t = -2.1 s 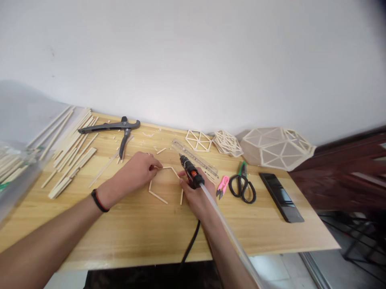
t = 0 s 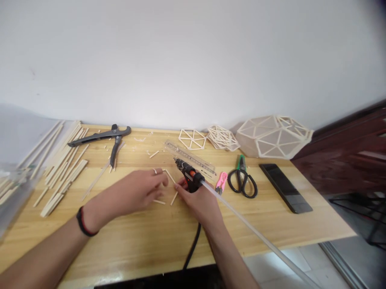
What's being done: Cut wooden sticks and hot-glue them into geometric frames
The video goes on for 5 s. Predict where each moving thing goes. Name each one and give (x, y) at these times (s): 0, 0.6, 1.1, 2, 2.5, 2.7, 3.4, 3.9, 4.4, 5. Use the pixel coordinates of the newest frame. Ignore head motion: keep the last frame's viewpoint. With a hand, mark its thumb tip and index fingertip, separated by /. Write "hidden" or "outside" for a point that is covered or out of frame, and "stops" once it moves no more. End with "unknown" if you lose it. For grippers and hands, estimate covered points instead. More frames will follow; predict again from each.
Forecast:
black and orange hot glue gun: (191, 175) (190, 175) (190, 176) (195, 176) (196, 176) (195, 176) (196, 176) (210, 187) (211, 205) (209, 205)
short wooden stick: (174, 198) (174, 198) (174, 198) (175, 196) (173, 196) (172, 195) (174, 196) (181, 210) stops
left hand: (159, 187)/(162, 189) (147, 180)/(153, 176) (157, 190)/(156, 189) (156, 199)/(157, 204) (155, 199)/(159, 206) (158, 199)/(160, 205) (167, 204)/(164, 205) (173, 203)/(171, 207) (172, 192)/(176, 186) (173, 197)/(178, 190)
right hand: (176, 182)/(181, 183) (176, 182)/(180, 181) (176, 182)/(180, 182) (182, 178)/(181, 186) (181, 177)/(181, 184) (181, 178)/(182, 184) (181, 177)/(180, 184) (195, 185)/(193, 181) (196, 204)/(193, 199) (194, 204)/(193, 200)

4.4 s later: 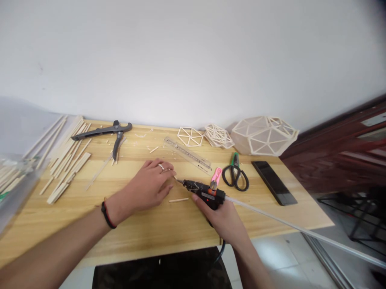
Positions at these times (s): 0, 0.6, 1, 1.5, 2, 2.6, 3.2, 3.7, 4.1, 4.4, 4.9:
black and orange hot glue gun: (206, 193) (205, 195) (205, 194) (204, 194) (210, 193) (208, 184) (211, 217) stops
short wooden stick: (179, 200) (179, 200) (179, 200) (179, 200) (179, 200) (179, 200) (178, 202) (176, 204) (175, 202) (175, 190) (173, 191)
left hand: (171, 183)/(175, 178) (172, 188)/(176, 182) (172, 187)/(176, 181) (172, 187)/(176, 181) (172, 188)/(176, 182) (164, 181)/(175, 181) (164, 183)/(174, 184) (162, 184)/(173, 183) (164, 185)/(170, 185) (164, 186)/(165, 189) (161, 188)/(163, 189)
right hand: (193, 194)/(190, 190) (191, 194)/(190, 192) (192, 193)/(190, 193) (192, 195)/(192, 196) (195, 192)/(195, 192) (213, 195)/(215, 186) (181, 206)/(178, 210) (182, 204)/(181, 210) (178, 201)/(181, 206) (180, 194)/(175, 192) (179, 193)/(173, 193)

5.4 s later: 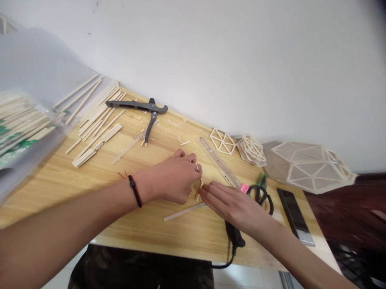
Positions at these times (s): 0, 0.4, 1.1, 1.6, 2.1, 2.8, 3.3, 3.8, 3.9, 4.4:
black and orange hot glue gun: (233, 231) (233, 231) (233, 231) (233, 231) (233, 231) (249, 215) (252, 205) (235, 203) (236, 203) (233, 206)
left hand: (187, 186)/(190, 187) (187, 187)/(191, 187) (191, 188)/(198, 187) (193, 187)/(205, 184) (186, 145)/(191, 148) (196, 164)/(200, 164) (193, 178)/(206, 167) (188, 195)/(210, 171) (190, 189)/(211, 170) (188, 189)/(209, 172)
right hand: (207, 197)/(197, 195) (205, 195)/(197, 195) (206, 189)/(199, 195) (204, 189)/(199, 193) (241, 207)/(248, 211) (242, 219)/(238, 208) (234, 208)/(232, 204) (219, 206)/(228, 211) (219, 204)/(228, 211) (223, 206)/(226, 212)

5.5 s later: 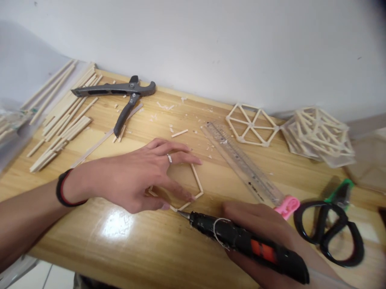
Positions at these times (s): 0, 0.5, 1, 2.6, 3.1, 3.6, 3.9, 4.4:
left hand: (169, 204)/(192, 206) (169, 202)/(191, 213) (167, 200)/(191, 214) (168, 196)/(193, 206) unknown
right hand: (227, 240)/(239, 250) (228, 237)/(241, 251) (225, 240)/(235, 250) (246, 250)/(270, 261) (245, 217)/(236, 210) (238, 235)/(259, 240) (224, 239)/(253, 242) (219, 236)/(245, 243)

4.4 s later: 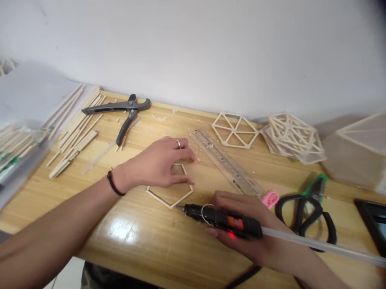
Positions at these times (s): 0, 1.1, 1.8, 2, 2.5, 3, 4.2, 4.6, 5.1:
black and orange hot glue gun: (225, 221) (222, 224) (222, 218) (227, 217) (225, 216) (241, 183) (228, 173) (226, 171) (224, 171)
left hand: (193, 182)/(193, 162) (186, 154)/(173, 161) (184, 153)/(170, 161) (184, 151)/(168, 158) (184, 151)/(178, 158) (166, 143)/(180, 146) (168, 150)/(174, 160) stops
right hand: (206, 225)/(226, 230) (202, 228)/(220, 234) (201, 223)/(223, 231) (200, 223)/(218, 229) (202, 220)/(225, 226) (218, 183)/(220, 192) (208, 172)/(215, 176) (205, 171)/(212, 178) (204, 171)/(210, 180)

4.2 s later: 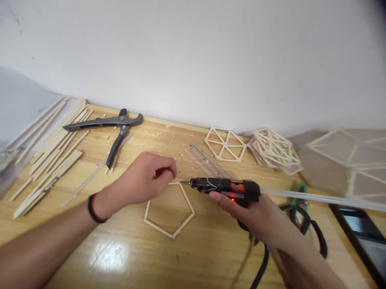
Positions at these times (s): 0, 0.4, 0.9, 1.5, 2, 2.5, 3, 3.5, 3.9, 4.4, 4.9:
black and orange hot glue gun: (227, 190) (226, 190) (225, 192) (225, 191) (227, 190) (226, 193) (220, 203) (244, 195) (239, 202) (239, 203) (236, 198)
left hand: (166, 171)/(173, 181) (165, 170)/(173, 180) (165, 170)/(174, 179) (166, 169)/(174, 177) (167, 170)/(174, 178) (170, 166)/(172, 171) (166, 147)/(160, 156) (166, 169)/(165, 168) (152, 186)/(162, 181) (160, 186)/(162, 180) (159, 185)/(165, 181)
right hand: (208, 191)/(213, 193) (206, 192)/(212, 197) (206, 193)/(211, 201) (206, 195)/(207, 195) (207, 193)/(207, 196) (207, 197)/(210, 200) (197, 202)/(210, 216) (226, 196)/(231, 214) (227, 213)/(230, 216) (226, 216)/(219, 211) (221, 213)/(220, 210)

